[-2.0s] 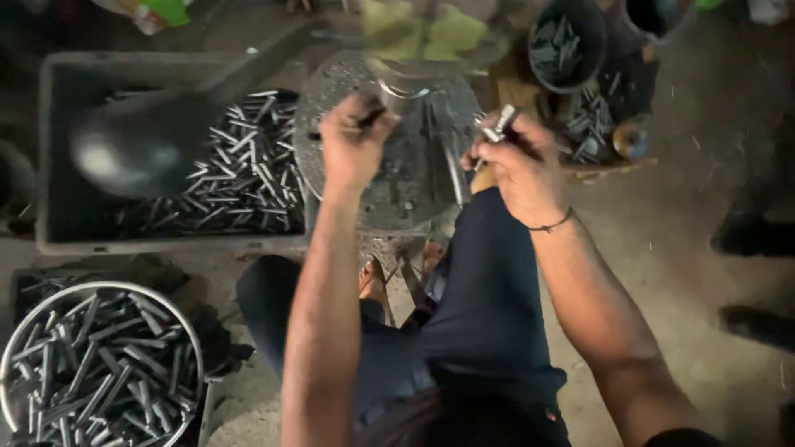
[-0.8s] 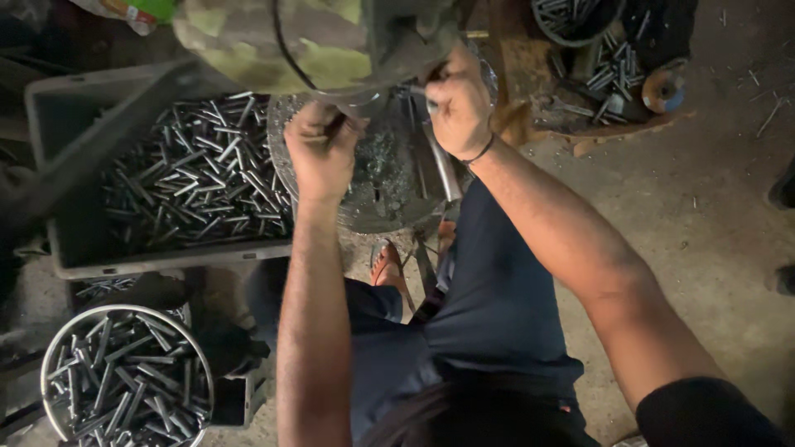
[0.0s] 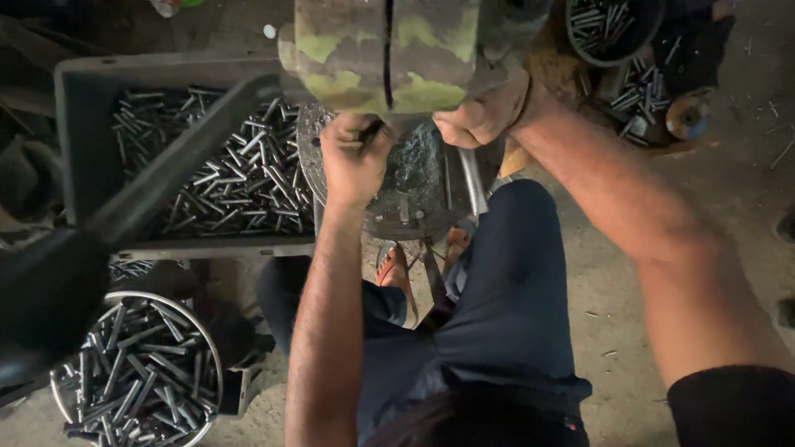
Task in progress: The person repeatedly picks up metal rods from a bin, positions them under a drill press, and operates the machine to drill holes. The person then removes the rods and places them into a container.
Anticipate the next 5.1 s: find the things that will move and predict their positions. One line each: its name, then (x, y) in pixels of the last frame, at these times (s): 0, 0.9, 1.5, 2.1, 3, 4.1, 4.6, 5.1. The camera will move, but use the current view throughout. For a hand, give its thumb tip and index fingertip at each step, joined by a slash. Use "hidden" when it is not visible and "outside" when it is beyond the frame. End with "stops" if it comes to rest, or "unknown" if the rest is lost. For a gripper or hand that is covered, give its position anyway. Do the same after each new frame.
steel chuck key with short rods: hidden (451, 133) (435, 126) hidden hidden (449, 138) hidden hidden
small bunch of metal rods: (369, 132) (363, 137) (354, 138) (346, 151) (346, 148) hidden (370, 134) (380, 126)
cylindrical drill chuck: hidden hidden (401, 124) hidden hidden hidden hidden (416, 98)
left hand: (394, 122)/(387, 126) (385, 133)/(384, 134) (377, 132)/(382, 117) (370, 143)/(363, 137) (377, 137)/(364, 117) (377, 142)/(364, 123) (367, 116)/(374, 106) (412, 120)/(400, 94)
right hand: (444, 109)/(431, 106) (451, 102)/(440, 95) (446, 100)/(425, 92) (467, 25)/(438, 33) (434, 120)/(421, 117) (435, 135)/(435, 130) (409, 74)/(420, 55) (469, 93)/(490, 22)

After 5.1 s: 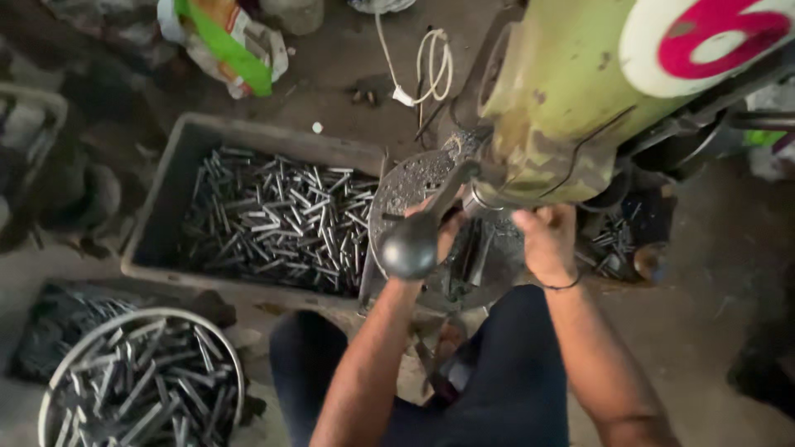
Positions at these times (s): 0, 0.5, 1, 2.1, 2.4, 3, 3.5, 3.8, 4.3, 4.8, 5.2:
steel chuck key with short rods: hidden hidden (519, 222) (520, 192) (533, 187) (530, 192) (527, 196) (525, 198) (493, 204) (481, 195) (471, 201)
small bunch of metal rods: (439, 217) (450, 212) (455, 209) (450, 213) (461, 200) (459, 197) (445, 204) (436, 207) (423, 213) (424, 217) (417, 218)
cylindrical drill chuck: (482, 202) hidden hidden hidden hidden (489, 184) (483, 193) (482, 193) (468, 199) (452, 206) (445, 208)
left hand: (461, 218)/(457, 197) (474, 209)/(473, 196) (472, 210)/(476, 194) (469, 210)/(472, 198) (480, 202)/(475, 178) (477, 203)/(472, 174) (472, 209)/(466, 186) (472, 207)/(471, 186) (440, 214)/(440, 217) (447, 215)/(449, 205) (439, 218)/(442, 209)
right hand: (525, 207)/(542, 166) (503, 211)/(486, 155) (531, 216)/(526, 210) (549, 165)/(528, 149) (548, 159)/(531, 143) (541, 150)/(523, 135) (508, 163)/(505, 148) (544, 166)/(531, 146) (495, 191)/(490, 185) (494, 175)/(486, 181) (479, 179)/(472, 180)

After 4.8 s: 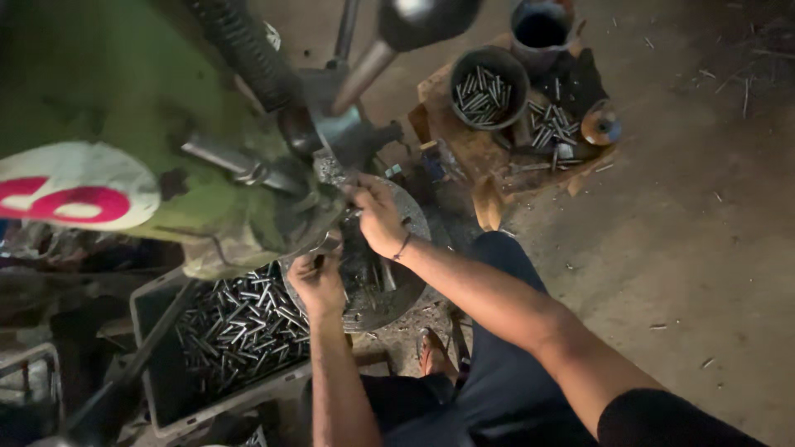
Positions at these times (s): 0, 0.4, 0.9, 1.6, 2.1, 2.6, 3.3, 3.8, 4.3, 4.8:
steel chuck key with short rods: (349, 211) (346, 221) (352, 222) (360, 223) (379, 191) (388, 184) (386, 187) hidden hidden hidden
small bunch of metal rods: (318, 261) (315, 264) (316, 265) (324, 253) (342, 230) (342, 230) (338, 235) (341, 226) stops
cylindrical drill chuck: (328, 240) (325, 243) (326, 242) (335, 236) (350, 201) (350, 201) (350, 213) (350, 201) (358, 192) (357, 186)
left hand: (338, 244)/(332, 236) (338, 249)/(331, 242) (335, 248)/(329, 238) (343, 240)/(340, 240) (357, 220)/(344, 209) (358, 220)/(341, 208) (353, 228)/(343, 216) (356, 219)/(337, 204) (361, 216)/(348, 211) (357, 216)/(344, 207)
right hand: (347, 189)/(345, 198) (338, 201)/(334, 205) (346, 187)/(333, 187) (353, 208)/(353, 220) (367, 186)/(369, 192) (356, 160)/(360, 172) (367, 191)/(352, 185) (352, 178)/(345, 163) (358, 181)/(344, 160) (347, 174)/(341, 173)

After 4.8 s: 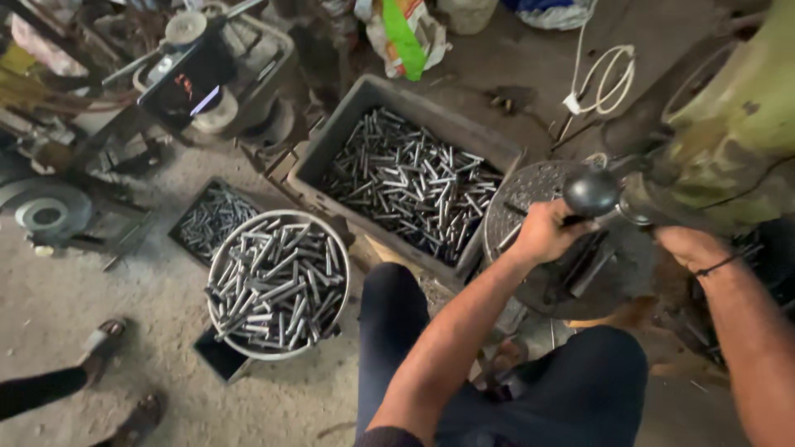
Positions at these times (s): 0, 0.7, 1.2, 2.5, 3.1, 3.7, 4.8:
steel chuck key with short rods: hidden hidden hidden (663, 226) (647, 233) (637, 223) hidden
left hand: (593, 228)/(593, 211) (591, 229)/(588, 213) (592, 226)/(593, 204) (596, 227)/(593, 213) (593, 228)/(595, 205) (599, 226)/(596, 212) (608, 224)/(615, 193)
right hand: (635, 196)/(625, 188) (648, 217)/(646, 190) (627, 178)/(651, 162) (656, 206)/(648, 185) (639, 229)/(632, 198) (640, 193)/(674, 209) (676, 201)/(667, 187)

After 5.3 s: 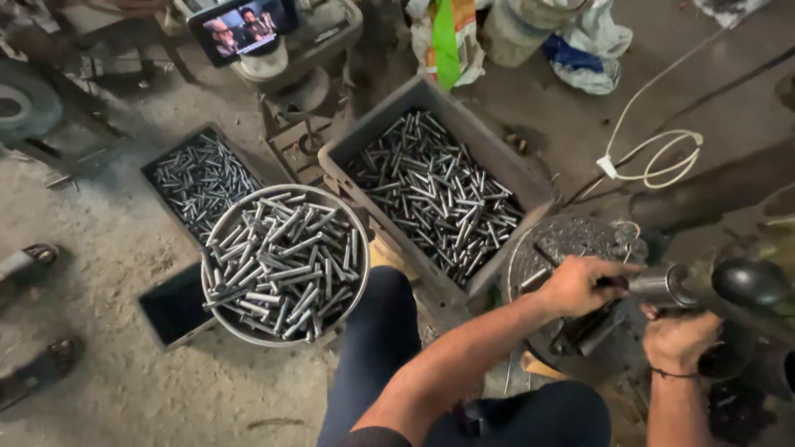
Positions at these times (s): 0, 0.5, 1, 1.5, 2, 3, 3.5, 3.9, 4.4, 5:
steel chuck key with short rods: hidden (653, 319) (657, 321) (659, 328) (662, 334) hidden hidden hidden hidden hidden
small bunch of metal rods: (609, 283) (607, 289) (608, 291) (581, 294) (554, 298) stops
cylindrical drill chuck: (655, 284) (642, 293) (646, 293) (636, 284) (661, 295) hidden hidden hidden hidden hidden
left hand: (621, 296)/(640, 268) (613, 301)/(633, 275) (611, 304)/(634, 273) (622, 299)/(640, 263) (677, 327)/(698, 295) (675, 317)/(678, 281) (684, 325)/(689, 281) (662, 319)/(672, 295) (685, 311)/(693, 290) (678, 315)/(687, 287)
right hand: (718, 293)/(687, 285) (689, 295)/(674, 287) (704, 303)/(676, 291) (698, 307)/(694, 290) (679, 281)/(668, 278) (639, 348)/(642, 339) (640, 344)/(644, 340) (617, 328)/(629, 331) (655, 315)/(670, 310) (681, 305)/(696, 290)

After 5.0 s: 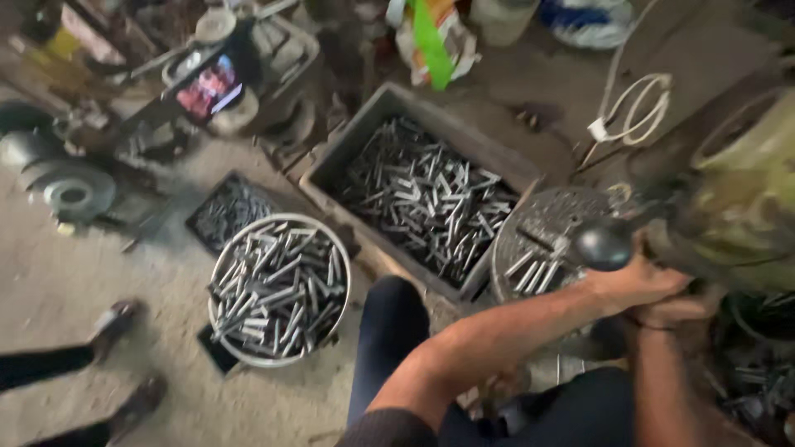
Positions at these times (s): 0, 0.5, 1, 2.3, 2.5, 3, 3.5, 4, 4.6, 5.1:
steel chuck key with short rods: hidden hidden hidden hidden hidden (640, 294) (658, 311) (676, 327) (658, 337) (680, 359)
left hand: (693, 272)/(695, 239) (697, 278)/(703, 246) (693, 275)/(687, 240) (684, 274)/(678, 249) (687, 264)/(698, 243) (703, 266)/(716, 231) (689, 250)/(664, 228) (679, 286)/(711, 247) (677, 280)/(698, 253) (601, 287)/(596, 246)
right hand: (693, 261)/(709, 240) (647, 263)/(675, 248) (658, 252)/(657, 229) (659, 287)/(667, 255) (638, 279)/(643, 254) (659, 281)/(660, 258) (694, 246)/(680, 230) (708, 325)/(698, 327) (683, 326)/(683, 330) (715, 377)/(690, 362)

